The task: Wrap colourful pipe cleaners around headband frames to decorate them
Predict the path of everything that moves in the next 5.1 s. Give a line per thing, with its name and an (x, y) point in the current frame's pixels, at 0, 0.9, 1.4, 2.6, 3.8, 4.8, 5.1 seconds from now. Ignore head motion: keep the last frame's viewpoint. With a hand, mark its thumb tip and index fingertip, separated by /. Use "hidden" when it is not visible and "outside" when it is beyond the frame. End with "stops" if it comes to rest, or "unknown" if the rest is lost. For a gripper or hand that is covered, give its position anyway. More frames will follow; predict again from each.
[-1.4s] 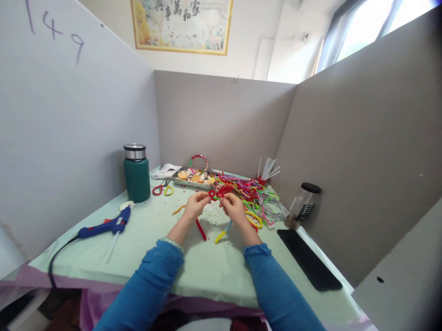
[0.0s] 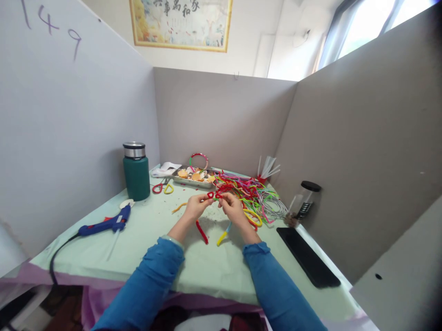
right hand: (220, 199)/(219, 199) (218, 205)/(217, 203) (219, 206)/(217, 206) (219, 206)/(219, 208) (216, 207)/(218, 208) (220, 203)/(221, 208) (227, 196)/(225, 195)

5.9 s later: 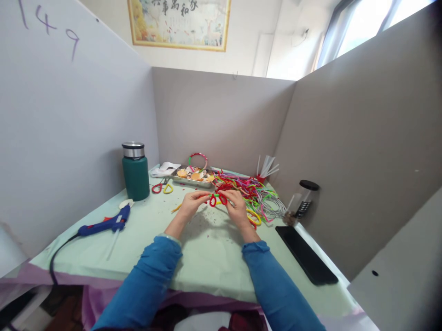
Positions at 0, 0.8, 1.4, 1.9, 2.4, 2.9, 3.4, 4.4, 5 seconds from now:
rainbow headband with red bow: (217, 196) (215, 193) (215, 192) (214, 191) (213, 187) (211, 178) (198, 153) (192, 157) (187, 148)
left hand: (210, 197)/(212, 194) (207, 194)/(208, 191) (206, 195)/(207, 202) (205, 195)/(204, 199) (202, 192)/(200, 194) (199, 185)/(198, 187) (188, 175)/(188, 173) (190, 182)/(194, 181) (189, 183)/(193, 182)
right hand: (226, 199)/(220, 192) (226, 197)/(224, 191) (228, 195)/(226, 198) (228, 197)/(226, 200) (225, 199)/(224, 201) (222, 189)/(221, 191) (208, 162)/(206, 164) (199, 162)/(200, 163) (192, 154)/(192, 156)

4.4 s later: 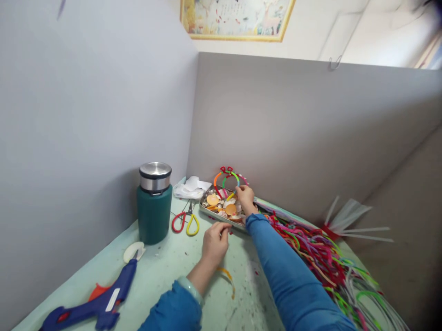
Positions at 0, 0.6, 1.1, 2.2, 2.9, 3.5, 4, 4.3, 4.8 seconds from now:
rainbow headband with red bow: (227, 176) (225, 166) (230, 175) (222, 171) stops
orange pipe cleaner: (229, 275) (229, 275) (229, 275) (229, 275) (229, 275) (229, 275) (229, 275) (222, 280) (223, 248)
left hand: (226, 229)/(232, 227) (225, 227)/(229, 226) (222, 225)/(227, 224) (220, 225)/(225, 223) (221, 225)/(226, 224) (225, 224)/(225, 222) (224, 225)/(224, 222) (210, 277)/(208, 274) (208, 251)/(207, 249)
right hand: (237, 187)/(237, 187) (232, 179)/(230, 180) (218, 184)/(218, 186) (217, 171)/(220, 170) (225, 179)/(228, 177) (239, 222)/(237, 225) (304, 272)/(299, 274) (343, 310)/(334, 310) (379, 330)/(360, 321)

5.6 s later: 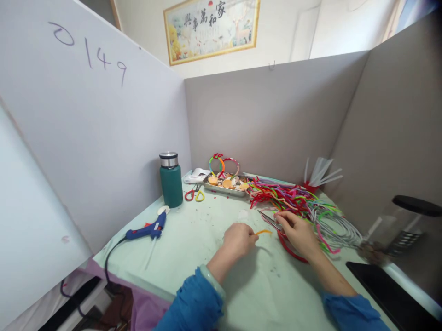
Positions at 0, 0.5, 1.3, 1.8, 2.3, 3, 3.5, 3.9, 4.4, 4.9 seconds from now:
orange pipe cleaner: (262, 232) (253, 212) (270, 212) hidden hidden hidden hidden hidden hidden hidden
left hand: (255, 237)/(254, 241) (252, 217)/(250, 224) (247, 218)/(246, 222) (248, 225)/(248, 231) stops
right hand: (276, 218)/(274, 219) (255, 205)/(254, 210) (278, 209)/(278, 207) (307, 212)/(303, 209) unknown

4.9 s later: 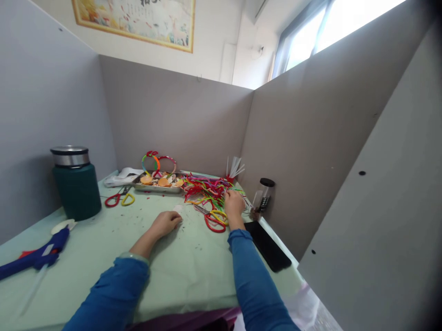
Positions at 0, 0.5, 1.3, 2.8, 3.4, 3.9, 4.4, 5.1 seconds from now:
white headband frame: (242, 197) (234, 204) (237, 205) (186, 223) (186, 208) (184, 224) (179, 220) (181, 214)
pink pipe cleaner: hidden hidden hidden hidden (192, 214) (193, 226) (188, 222) (192, 222)
left hand: (181, 218)/(181, 223) (181, 219)/(181, 224) (180, 219)/(180, 223) (179, 206)/(183, 207) (185, 210)/(187, 208) (173, 202)/(176, 203) (166, 205)/(170, 208) (172, 204)/(171, 201)
right hand: (227, 193)/(227, 194) (229, 190)/(230, 190) (233, 192)/(233, 190) (191, 203)/(189, 207) (197, 201)/(192, 199) (193, 202)/(189, 203) (188, 208)/(189, 215) (193, 206)/(191, 211)

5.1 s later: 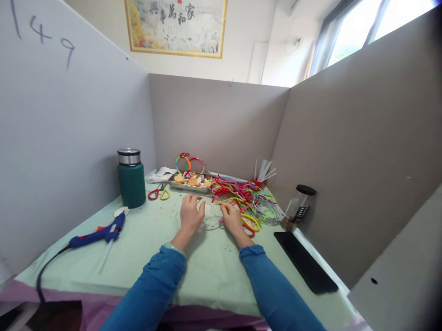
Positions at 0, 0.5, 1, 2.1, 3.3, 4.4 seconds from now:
white headband frame: (211, 213) (211, 200) (213, 199) (209, 195) (196, 194) (196, 194)
pink pipe cleaner: (222, 222) (221, 216) (222, 216) (218, 210) (216, 206) (211, 206)
left hand: (204, 202)/(203, 199) (222, 220)/(223, 223) (222, 217)/(220, 222) (217, 214)/(217, 220) (210, 208)/(206, 215) (210, 207)/(209, 213)
right hand: (222, 207)/(221, 211) (223, 203)/(221, 209) (224, 202)/(223, 209) (219, 205)/(217, 206) (226, 204)/(224, 206) (214, 205)/(212, 209)

